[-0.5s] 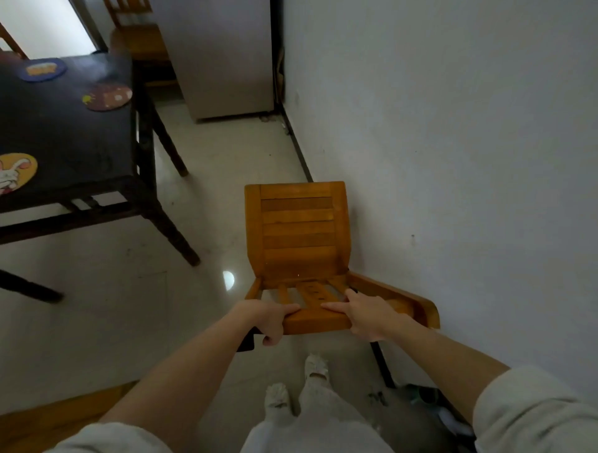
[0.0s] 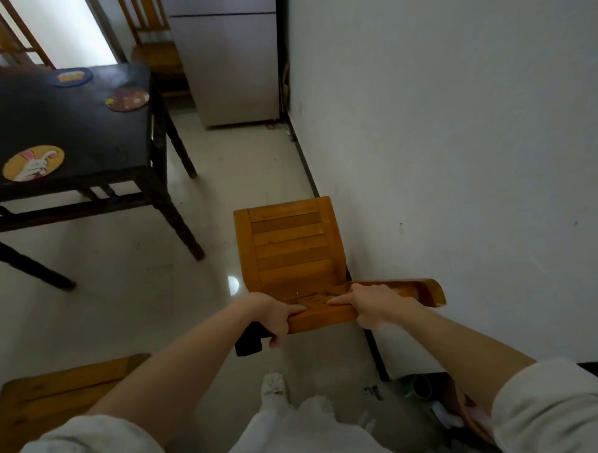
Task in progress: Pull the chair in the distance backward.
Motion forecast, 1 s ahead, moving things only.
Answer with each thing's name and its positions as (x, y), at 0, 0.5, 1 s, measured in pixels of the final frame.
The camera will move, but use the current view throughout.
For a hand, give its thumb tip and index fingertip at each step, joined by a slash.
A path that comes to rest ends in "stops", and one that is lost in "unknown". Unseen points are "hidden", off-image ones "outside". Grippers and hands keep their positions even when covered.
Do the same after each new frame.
orange wooden chair: (294, 276) (317, 330) (318, 376)
left hand: (275, 345)/(303, 305) (287, 408)/(313, 350) (281, 446)/(302, 377)
right hand: (347, 312)/(322, 295) (371, 358)/(336, 346) (390, 395)/(350, 376)

